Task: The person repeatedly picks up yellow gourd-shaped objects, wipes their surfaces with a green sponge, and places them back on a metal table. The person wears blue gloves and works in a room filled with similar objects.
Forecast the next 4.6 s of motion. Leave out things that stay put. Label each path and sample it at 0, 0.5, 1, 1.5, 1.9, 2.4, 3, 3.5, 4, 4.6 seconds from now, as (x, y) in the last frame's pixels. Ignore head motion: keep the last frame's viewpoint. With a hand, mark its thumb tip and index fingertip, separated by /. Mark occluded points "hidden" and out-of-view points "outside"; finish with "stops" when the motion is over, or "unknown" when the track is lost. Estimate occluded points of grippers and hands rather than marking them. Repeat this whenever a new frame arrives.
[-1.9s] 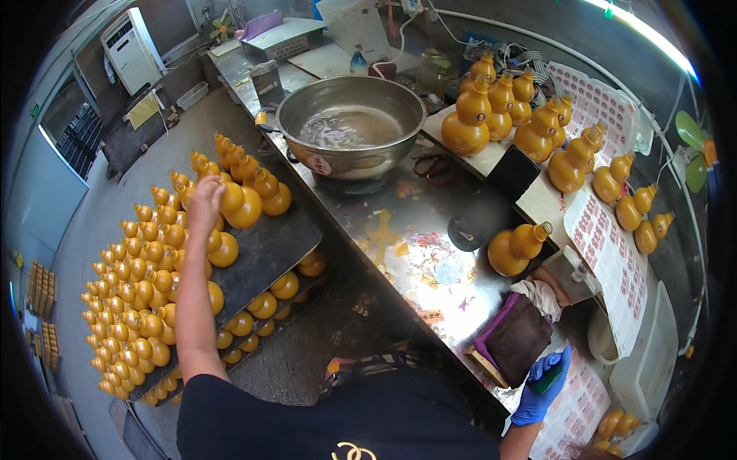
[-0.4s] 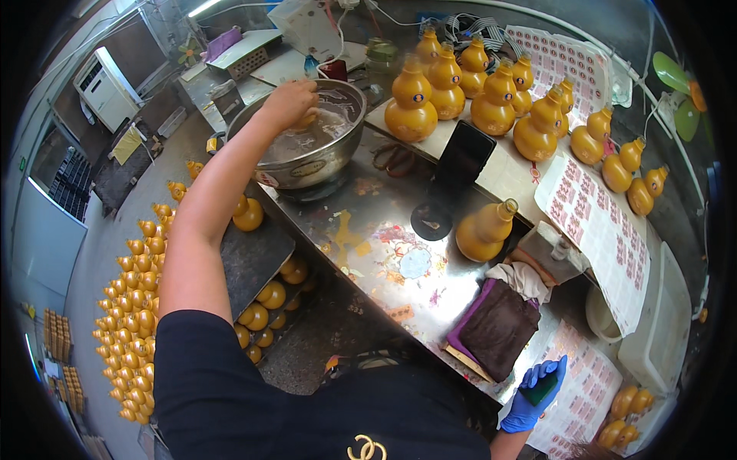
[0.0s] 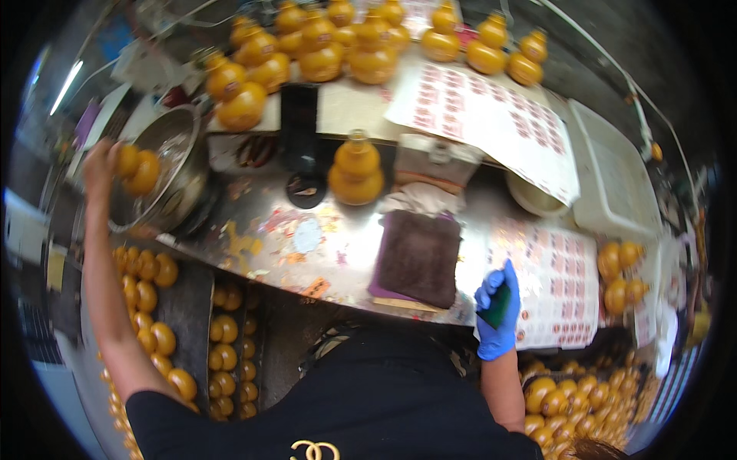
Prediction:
yellow gourd-shaped bottle: (136, 168) (311, 193) (438, 218) (424, 216) (426, 210) (428, 213) (432, 218) (438, 217) stops
flat green scraper: (496, 306) (452, 315) (460, 291) (450, 316) (520, 363) (510, 384) (521, 386) (475, 315) (470, 293) (464, 299)
clear barcode decal: hidden hidden hidden hidden hidden (536, 333) (532, 362) (452, 258) (439, 233) (436, 236)
left hand: (120, 139)/(113, 143) (268, 94)/(283, 97) (424, 262)/(425, 193) (413, 248)/(419, 196) (417, 247)/(413, 192) (420, 247)/(415, 193) (422, 258)/(410, 191) (427, 259)/(421, 193) (436, 241)/(416, 185) (430, 245)/(415, 186)
right hand: (511, 265)/(500, 283) (435, 272)/(449, 226) (442, 246)/(459, 210) (461, 266)/(474, 239) (548, 336)/(557, 320) (531, 354)/(534, 342) (541, 358)/(540, 361) (467, 262)/(468, 259) (455, 236)/(470, 212) (447, 246)/(455, 222)

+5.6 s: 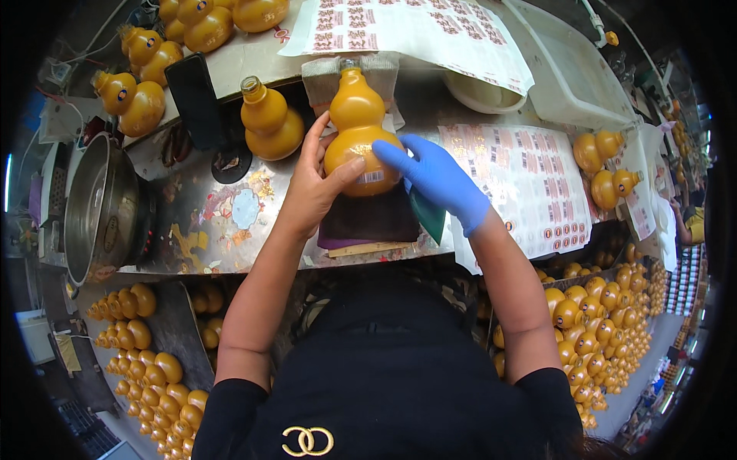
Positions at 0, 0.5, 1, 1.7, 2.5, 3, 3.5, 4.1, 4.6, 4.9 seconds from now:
flat green scraper: (427, 214) (429, 224) (428, 222) (426, 224) (396, 185) (392, 203) (384, 205) (431, 208) (429, 209) (430, 218)
left hand: (361, 159)/(331, 116) (362, 176)/(328, 119) (360, 175)/(330, 117) (358, 169)/(329, 118) (359, 172)/(329, 118) (339, 156)/(331, 118) (340, 151)/(319, 117) (361, 148)/(325, 113) (340, 136)/(329, 117) (349, 148)/(336, 119)
right hand: (382, 144)/(388, 150) (381, 173)/(387, 145) (382, 165)/(388, 145) (385, 155)/(387, 150) (392, 188)/(409, 170) (388, 210)/(389, 196) (385, 206)/(379, 190) (376, 150)/(381, 148) (388, 142)/(386, 149) (387, 155)/(383, 149)

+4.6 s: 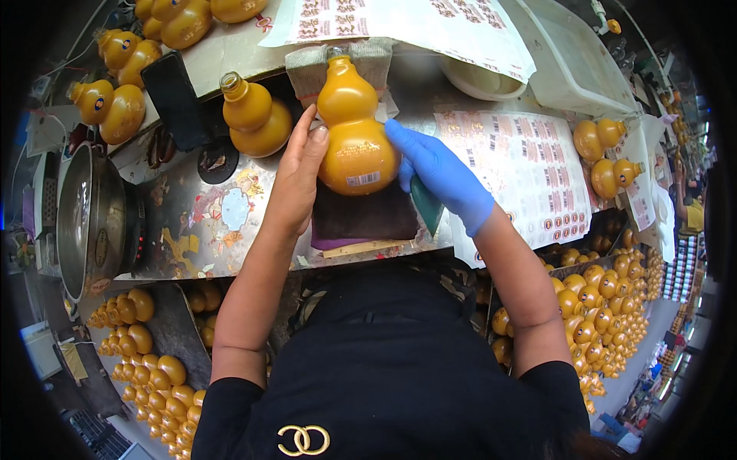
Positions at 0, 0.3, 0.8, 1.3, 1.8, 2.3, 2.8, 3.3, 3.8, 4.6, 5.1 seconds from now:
flat green scraper: (426, 206) (428, 216) (428, 205) (422, 205) (415, 210) (400, 163) (405, 149) (374, 105) (389, 125) (400, 118) (353, 200)
left hand: (330, 132)/(317, 109) (339, 145)/(324, 112) (353, 134)/(326, 101) (352, 121)/(329, 95) (321, 135)/(321, 113) (336, 145)/(321, 111) (322, 138)/(324, 110) (346, 142)/(325, 110) (346, 138)/(329, 107) (336, 127)/(337, 102) (340, 129)/(343, 104)
right hand: (382, 137)/(380, 141) (381, 152)/(376, 142) (374, 135)/(373, 141) (376, 129)/(374, 140) (390, 133)/(377, 141) (388, 171)/(408, 144) (400, 151)/(401, 124) (368, 107)/(368, 84) (382, 124)/(382, 105) (391, 122)/(397, 101) (372, 210)/(342, 189)

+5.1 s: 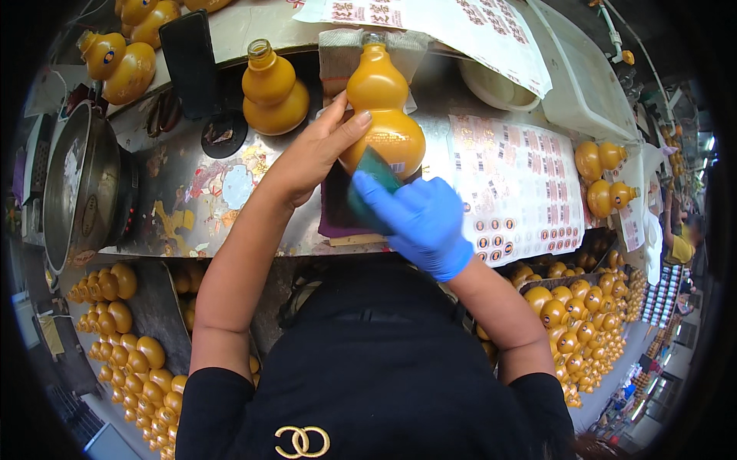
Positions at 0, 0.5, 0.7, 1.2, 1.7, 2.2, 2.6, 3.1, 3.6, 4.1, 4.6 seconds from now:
yellow gourd-shaped bottle: (380, 120) (377, 121) (380, 120) (378, 124) (371, 126) (369, 130) (378, 125) stops
flat green scraper: (372, 187) (412, 169) (427, 170) (427, 151) (500, 143) (486, 96) (453, 94) (490, 154) (457, 160) (437, 198) (440, 214)
clear barcode decal: (389, 153) (378, 156) (385, 153) (382, 158) (370, 157) (374, 163) hidden hidden hidden hidden hidden
red and gold lettering decal: hidden hidden hidden hidden (489, 11) (452, 26) (458, 42) (490, 85) (399, 156) (373, 139) (382, 142)
left hand: (369, 114)/(368, 91) (361, 130)/(340, 94) (363, 136)/(341, 97) (366, 118)/(355, 90) (367, 182)/(327, 103) (366, 183)/(335, 112) (378, 178)/(374, 119) (369, 184)/(351, 112) (377, 174)/(341, 104) (370, 154)/(339, 109) (362, 155)/(345, 112)
right hand: (388, 200)/(365, 174) (396, 179)/(417, 141) (417, 172)/(438, 141) (421, 147)/(429, 115) (510, 96)/(490, 98) (477, 55)/(461, 44) (463, 53)/(456, 68) (488, 98)/(483, 82) (387, 122)/(344, 67) (402, 134)/(406, 122) (402, 156)/(398, 128)

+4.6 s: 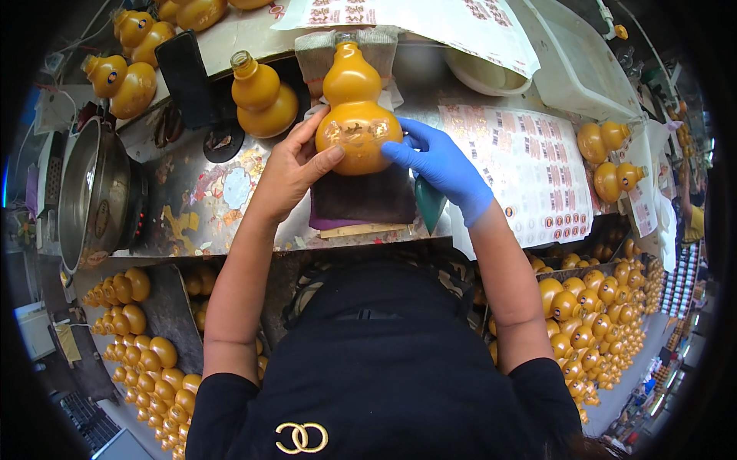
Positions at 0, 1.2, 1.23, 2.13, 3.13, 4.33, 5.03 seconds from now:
flat green scraper: (430, 204) (424, 201) (424, 202) (425, 202) (424, 183) (381, 177) (447, 185)
left hand: (341, 148)/(329, 111) (359, 180)/(322, 105) (357, 180)/(322, 106) (341, 147)/(330, 110) (334, 143)/(328, 109) (334, 137)/(335, 110) (346, 136)/(330, 99)
right hand: (383, 147)/(384, 122) (383, 141)/(387, 127) (380, 140)/(388, 129) (382, 139)/(385, 136) (428, 125)/(407, 128) (382, 197)/(379, 175) (433, 125)/(419, 135)

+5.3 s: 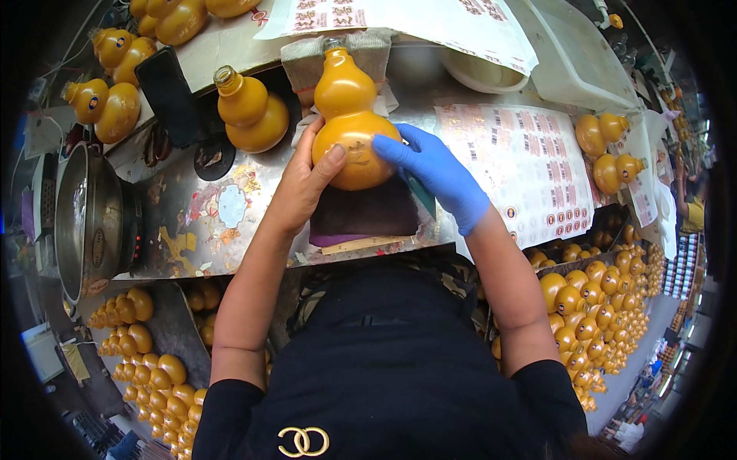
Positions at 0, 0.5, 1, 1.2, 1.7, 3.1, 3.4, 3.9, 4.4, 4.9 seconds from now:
flat green scraper: (423, 193) (423, 184) (422, 191) (421, 189) (417, 185) (400, 149) (414, 146) (329, 187) (367, 135) (383, 121)
red and gold lettering decal: (357, 151) (355, 152) (355, 152) (355, 153) (352, 147) (353, 147) (354, 147) (370, 143) (360, 153) (362, 155)
left hand: (345, 145)/(332, 116) (315, 139)/(323, 123) (355, 148)/(324, 106) (361, 139)/(333, 102) (313, 115)/(316, 105) (321, 135)/(321, 110) (306, 135)/(314, 116) (320, 128)/(336, 116) (288, 129)/(327, 116) (329, 133)/(334, 114)
right hand: (379, 140)/(371, 139) (390, 127)/(371, 139) (381, 132)/(370, 137) (382, 131)/(368, 135) (388, 120)/(374, 134) (396, 147)/(412, 127) (411, 142)/(419, 130) (348, 210)/(316, 185) (368, 146)/(354, 104) (387, 126)/(371, 88)

